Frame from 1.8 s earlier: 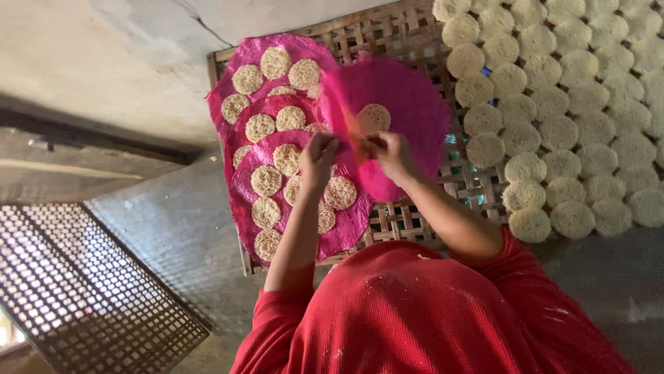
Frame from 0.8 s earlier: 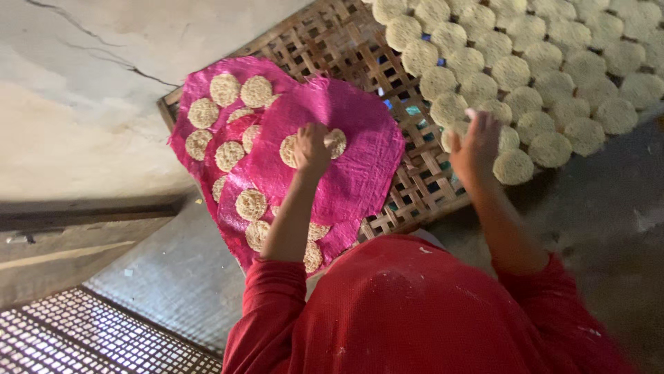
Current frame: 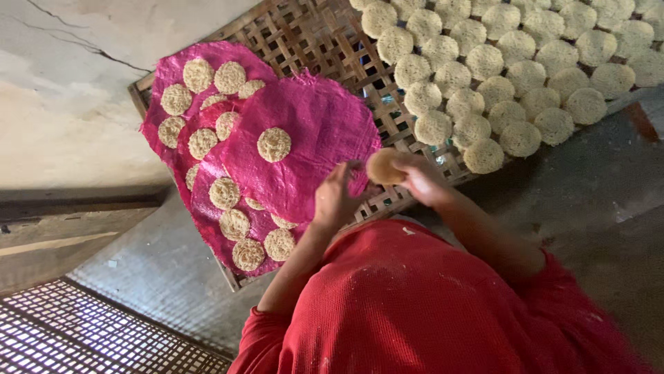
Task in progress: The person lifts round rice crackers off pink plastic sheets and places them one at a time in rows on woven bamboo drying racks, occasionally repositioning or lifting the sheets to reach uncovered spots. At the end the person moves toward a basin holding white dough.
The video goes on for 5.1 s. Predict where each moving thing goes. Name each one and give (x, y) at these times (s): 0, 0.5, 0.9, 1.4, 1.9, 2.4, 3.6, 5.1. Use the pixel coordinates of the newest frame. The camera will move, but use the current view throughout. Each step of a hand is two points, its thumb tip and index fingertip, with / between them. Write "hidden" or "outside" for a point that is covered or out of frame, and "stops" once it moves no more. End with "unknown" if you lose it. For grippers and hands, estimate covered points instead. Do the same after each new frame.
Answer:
pink plastic sheet: (303, 145) (303, 145) (308, 137) (336, 136) (314, 146) (312, 146) (316, 146) hidden
round rice cracker: (385, 166) (442, 149) (438, 141) stops
round rice cracker: (274, 144) (274, 144) (273, 134) (384, 106) (448, 184) (451, 182) (444, 161) (444, 161)
left hand: (368, 184)/(354, 167) (276, 160)/(252, 156) (256, 146)/(241, 143) (308, 134)/(299, 122) (272, 134)/(273, 123) (264, 131)/(270, 123) (282, 133)/(277, 119) (258, 142)/(245, 140)
right hand: (395, 167)/(386, 162) (443, 150)/(451, 127) (359, 143)/(356, 124) (405, 98)/(397, 99) (454, 181)/(455, 172) (450, 154)/(454, 144) (432, 132)/(431, 117) outside

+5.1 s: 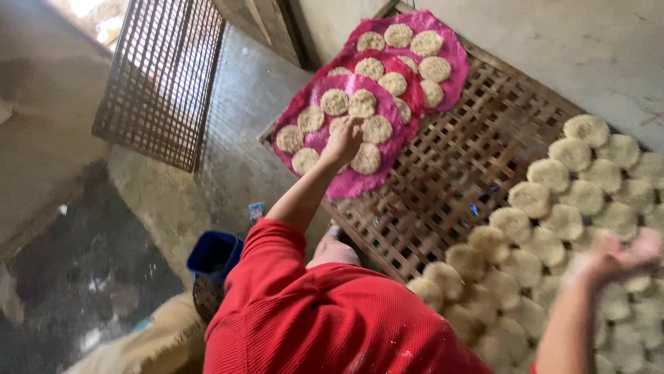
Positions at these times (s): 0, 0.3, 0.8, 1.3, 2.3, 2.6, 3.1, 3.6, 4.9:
pink plastic sheet: (334, 137) (334, 137) (334, 137) (336, 135) (353, 125) (357, 131) (429, 155) (430, 156) (411, 124)
round rice cracker: (362, 104) (330, 59) (432, 112) (550, 108) (549, 131) stops
round rice cracker: (376, 129) (376, 129) (376, 129) (376, 129) (376, 129) (376, 129) (376, 129) (473, 132) (534, 163)
round rice cracker: (335, 138) (335, 138) (335, 138) (335, 138) (335, 138) (335, 138) (335, 138) (335, 138) (418, 110)
left hand: (367, 128)/(365, 117) (361, 104)/(356, 86) (364, 109)/(372, 90) (364, 94)/(366, 95) (308, 105)/(310, 98) (305, 96)/(304, 86) (372, 125)/(370, 101) (375, 129)/(380, 128) (415, 110)/(416, 90)
right hand: (572, 213)/(607, 204) (414, 143)/(417, 134) (454, 141)/(457, 138) (573, 121)/(581, 117) (361, 148)/(364, 147) (394, 116)/(396, 100) (495, 159)/(511, 157) (463, 136)/(469, 137) (467, 139)/(475, 138)

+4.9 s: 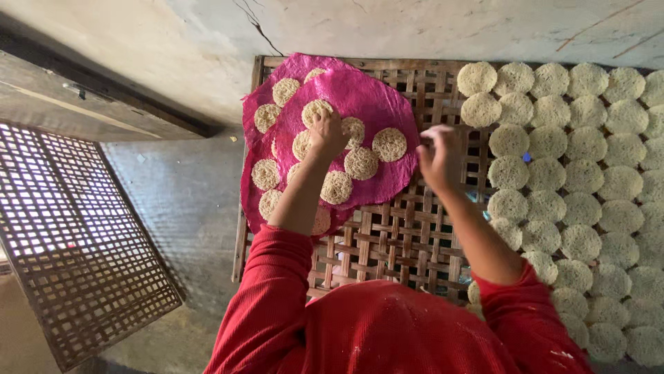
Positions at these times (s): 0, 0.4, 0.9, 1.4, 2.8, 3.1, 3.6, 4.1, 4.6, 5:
pink plastic sheet: (348, 135) (348, 135) (348, 135) (348, 135) (348, 135) (348, 135) (348, 135) (348, 135) (355, 170) (384, 221)
round rice cracker: (352, 132) (394, 140) (472, 141) (473, 149) stops
round rice cracker: (389, 144) (391, 147) (394, 150) (426, 173) (466, 200) stops
round rice cracker: (361, 163) (361, 163) (361, 163) (361, 163) (467, 209) (471, 210) (470, 220) stops
round rice cracker: (335, 187) (335, 187) (335, 187) (335, 187) (337, 190) (346, 195) (457, 241) (466, 252) stops
round rice cracker: (304, 145) (304, 145) (304, 145) (304, 145) (304, 145) (304, 145) (304, 145) (316, 151) (344, 198) (403, 249)
left hand: (349, 132)/(336, 113) (394, 153)/(381, 134) (391, 150)/(382, 130) (418, 178)/(414, 163) (335, 194)/(323, 175) (352, 195)/(345, 208) (316, 166)/(307, 152) (313, 148)/(309, 149) (333, 214)/(321, 196) (303, 187)/(297, 172)
right hand: (419, 139)/(424, 133) (391, 150)/(389, 155) (477, 135)/(484, 121) (427, 168)/(416, 177) (471, 205)/(479, 192) (451, 215)/(459, 201) (457, 239)/(466, 227) (444, 229)/(455, 220) (349, 199)/(347, 202) (407, 259)/(412, 251)

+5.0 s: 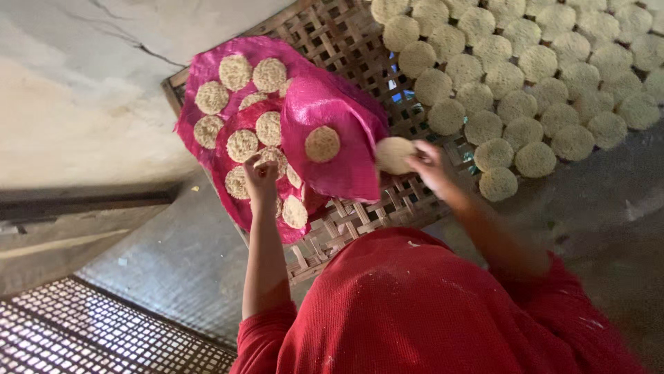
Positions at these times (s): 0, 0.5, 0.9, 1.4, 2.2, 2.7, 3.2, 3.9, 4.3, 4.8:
pink plastic sheet: (332, 135) (332, 135) (332, 135) (361, 130) (297, 138) (327, 128) (277, 134) (278, 154) (358, 93) outside
round rice cracker: (395, 155) (449, 149) (455, 144) (454, 136) stops
round rice cracker: (322, 144) (322, 144) (322, 144) (322, 144) (322, 144) (351, 91) (384, 29) outside outside outside
left hand: (277, 160)/(263, 152) (325, 163)/(306, 151) (340, 175)/(320, 173) (359, 168)/(359, 151) (271, 188)/(269, 190) (327, 175)/(336, 164) (235, 185)/(237, 174) (242, 193)/(241, 182) (440, 102)/(418, 66) (413, 132)/(399, 113)
right hand: (404, 159)/(404, 151) (459, 147)/(467, 134) (462, 139)/(477, 126) (378, 163)/(378, 156) (467, 168)/(470, 152) (365, 170)/(356, 158) (383, 17)/(376, 14) outside (390, 37)/(378, 39) outside

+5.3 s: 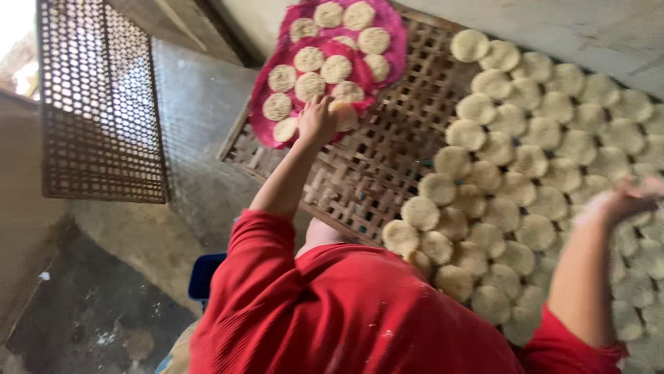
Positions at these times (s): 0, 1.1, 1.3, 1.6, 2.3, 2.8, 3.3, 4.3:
round rice cracker: (343, 115) (348, 148) (348, 147) (363, 139) (459, 83) stops
round rice cracker: (335, 69) (335, 69) (335, 69) (335, 69) (335, 81) (380, 95) (444, 103) (443, 103)
round rice cracker: (348, 93) (348, 93) (348, 93) (348, 93) (348, 93) (348, 93) (348, 113) (433, 131)
left hand: (339, 113)/(334, 95) (340, 155)/(340, 144) (346, 152)/(347, 134) (360, 153)/(356, 133) (337, 77)/(331, 75) (374, 105)/(377, 96) (348, 105)/(346, 101) (304, 77)/(296, 63)
right hand: (650, 169)/(658, 172) (370, 152)/(373, 152) (357, 163)/(359, 161) (377, 150)/(373, 151) (469, 78)/(485, 62) (388, 94)/(381, 103) (453, 103)/(463, 90) (440, 138)/(459, 118)

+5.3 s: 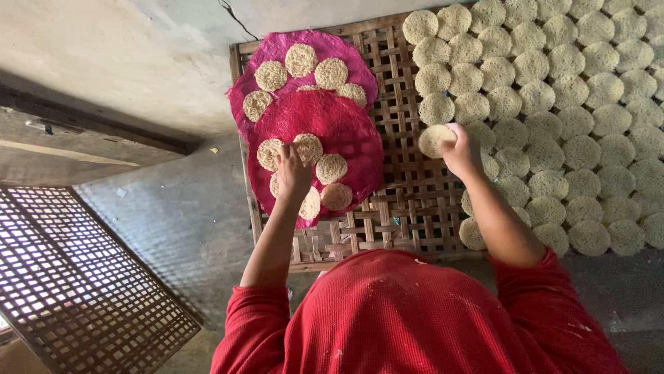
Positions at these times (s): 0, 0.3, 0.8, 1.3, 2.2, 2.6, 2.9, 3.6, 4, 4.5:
round rice cracker: (307, 149) (308, 146) (385, 155) (442, 168) (447, 180) stops
round rice cracker: (331, 168) (331, 168) (331, 168) (341, 170) (441, 202) (443, 194) (463, 194) (443, 183) stops
round rice cracker: (336, 196) (336, 196) (336, 196) (336, 196) (342, 195) (340, 187) (340, 192) (395, 199) (400, 203) (475, 204)
left hand: (308, 164)/(293, 142) (296, 143)/(288, 138) (379, 171)/(373, 161) (336, 160)/(324, 157) (350, 207)/(343, 185) (334, 188)/(330, 169) (339, 191)/(336, 183) (381, 206)/(378, 201) (394, 222)/(386, 208) (333, 208)/(310, 185)
right hand: (439, 140)/(447, 125) (440, 134)/(456, 114) (395, 150)/(385, 143) (450, 164)/(457, 149) (435, 191)/(449, 173) (444, 188)/(450, 170) (460, 187)/(465, 169) (407, 186)/(395, 189) (414, 180)/(403, 179) (473, 200)/(479, 184)

